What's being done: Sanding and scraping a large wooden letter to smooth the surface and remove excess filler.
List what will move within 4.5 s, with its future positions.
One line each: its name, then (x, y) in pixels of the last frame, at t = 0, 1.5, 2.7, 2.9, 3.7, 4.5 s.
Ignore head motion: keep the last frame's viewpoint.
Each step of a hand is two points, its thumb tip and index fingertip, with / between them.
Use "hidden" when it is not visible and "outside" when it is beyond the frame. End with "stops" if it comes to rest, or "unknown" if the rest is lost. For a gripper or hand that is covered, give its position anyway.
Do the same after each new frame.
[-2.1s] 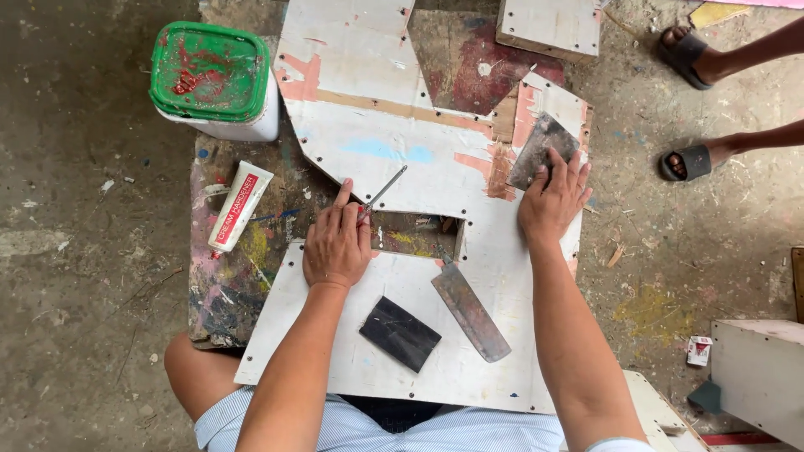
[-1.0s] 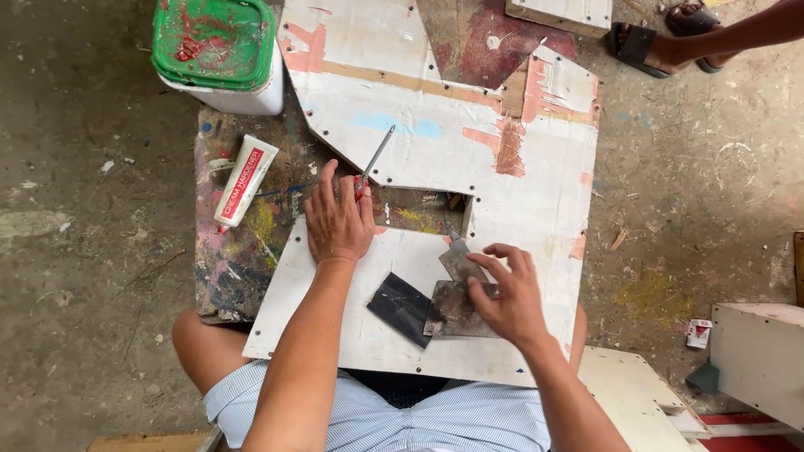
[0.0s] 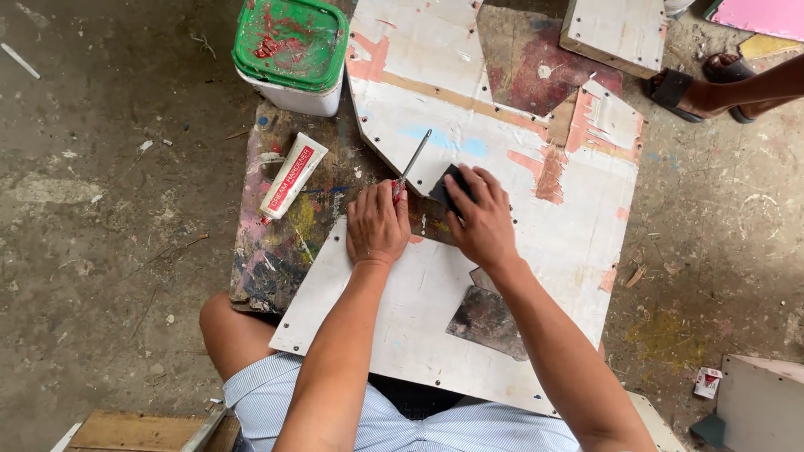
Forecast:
black sandpaper piece: (452, 188) (538, 127) (378, 143) (389, 156) (376, 66) (474, 191)
right hand: (450, 211)/(446, 178) (532, 139)/(537, 114) (381, 166)/(363, 143) (397, 173)/(377, 152) (370, 86)/(358, 60) (472, 217)/(457, 190)

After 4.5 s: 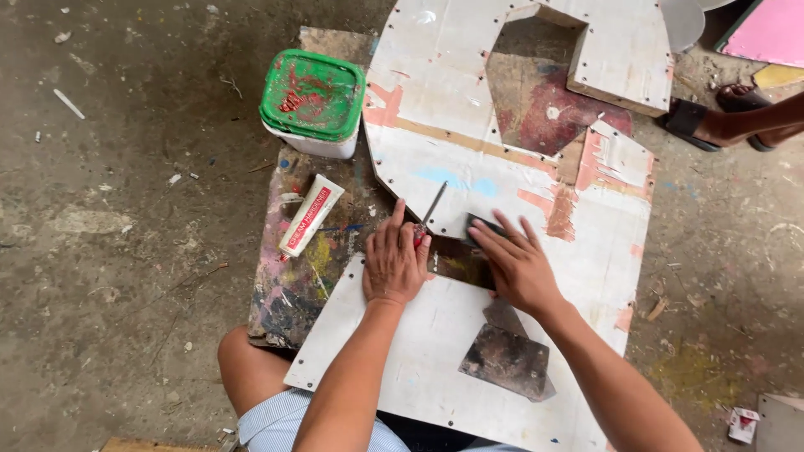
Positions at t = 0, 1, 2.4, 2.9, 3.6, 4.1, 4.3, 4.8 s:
rectangular metal scraper: (505, 362) (509, 358) (582, 238) (575, 223) (570, 233) (563, 248) (561, 247) (570, 211)
black sandpaper piece: (486, 230) (457, 365) stops
right hand: (485, 255)/(470, 229) (489, 378)/(507, 319) (598, 230)/(606, 226) (586, 209)/(590, 203) (576, 191)/(579, 193) (554, 199)/(559, 198) (546, 201)/(552, 201) (551, 176)/(579, 169)

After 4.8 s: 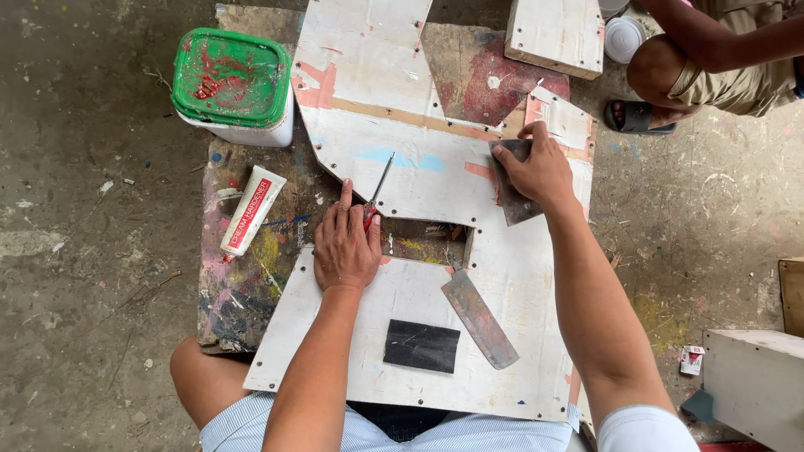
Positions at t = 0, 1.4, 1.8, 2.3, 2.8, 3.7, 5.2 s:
rectangular metal scraper: (518, 181) (456, 181) (430, 137) (444, 133) (432, 145) (423, 135) (416, 107)
right hand: (495, 148)/(522, 138) (436, 150)/(457, 137) (408, 105)/(429, 91) (423, 102)/(445, 91) (410, 116)/(432, 102) (403, 108)/(418, 88) (403, 100)/(398, 82)

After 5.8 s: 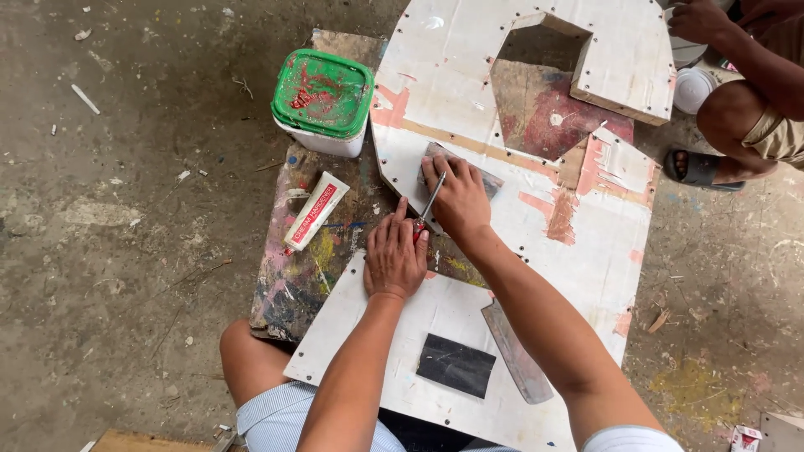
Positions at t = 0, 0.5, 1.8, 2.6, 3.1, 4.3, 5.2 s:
rectangular metal scraper: (460, 173) (465, 161) (479, 170) (458, 170) (452, 166) (455, 146) (479, 111)
right hand: (438, 182)/(425, 162) (455, 172)/(444, 158) (474, 141)/(490, 128) (451, 141)/(463, 133) (444, 138)/(459, 128) (449, 145)/(457, 98) (474, 110)/(463, 100)

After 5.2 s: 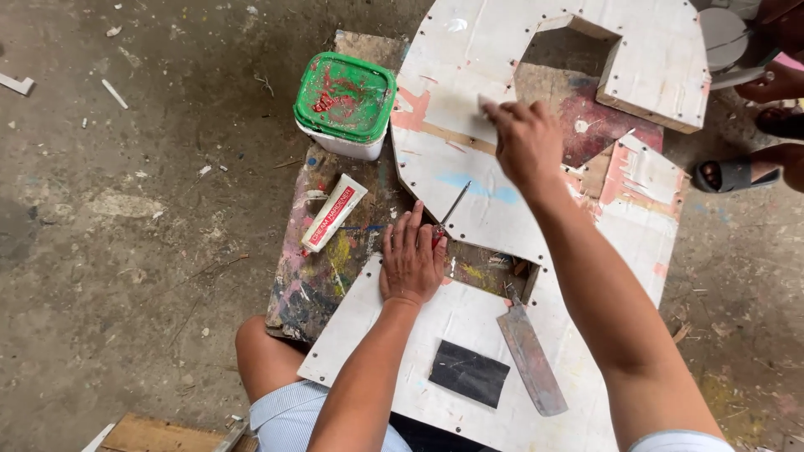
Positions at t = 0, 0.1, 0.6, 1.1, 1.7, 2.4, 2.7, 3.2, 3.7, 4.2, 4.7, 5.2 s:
rectangular metal scraper: (502, 117) (469, 153) (495, 139) (531, 251) (607, 282) stops
red-handled screwdriver: (448, 213) (449, 214) (449, 215) (451, 216) (456, 216) (462, 136) (457, 107) (449, 66) (447, 55) (480, 102) (439, 243) (465, 257)
left hand: (445, 239)/(430, 229) (444, 238)/(430, 228) (445, 239)/(430, 230) (447, 240)/(431, 229) (449, 238)/(435, 231) (461, 158)/(443, 150) (451, 131)/(433, 124) (440, 87)/(418, 82) (432, 81)/(419, 75) (447, 119)/(449, 116) (422, 251)/(415, 241) (438, 263)/(453, 232)
right hand: (497, 116)/(486, 106) (475, 159)/(455, 148) (496, 140)/(480, 124) (540, 255)/(513, 248) (587, 301)/(584, 268) (587, 300)/(589, 265) (586, 301)/(589, 265) (586, 299)/(588, 260) (586, 297)/(587, 259) (586, 298)/(588, 262) (584, 299)/(588, 264) (600, 301)/(591, 267)

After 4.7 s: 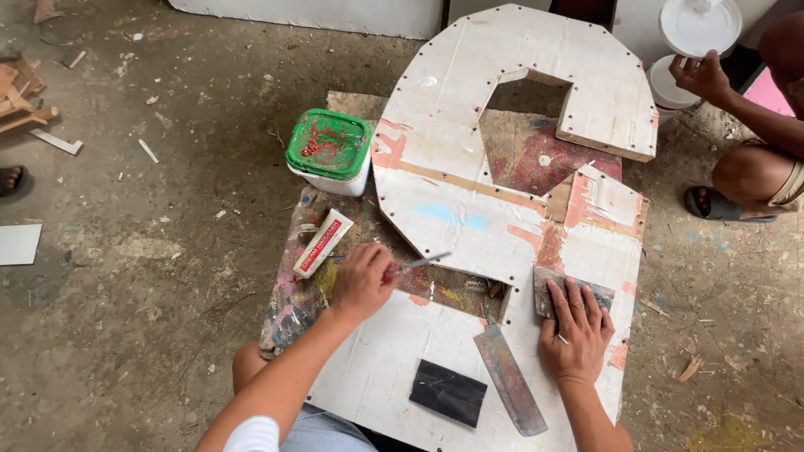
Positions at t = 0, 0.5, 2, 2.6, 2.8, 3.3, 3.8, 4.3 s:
rectangular metal scraper: (572, 295) (573, 294) (423, 113) (427, 116) (429, 121) (406, 112) (409, 104) (408, 126)
red-handled screwdriver: (412, 265) (438, 278) stops
left hand: (400, 275)/(392, 265) (416, 286)/(427, 256) stops
right hand: (552, 316)/(552, 282) (567, 317)/(554, 284) (402, 109)/(411, 93) (409, 117)/(415, 101) (410, 118)/(418, 103) (391, 101)/(400, 88) (411, 112)/(395, 60) (411, 129)/(396, 143)

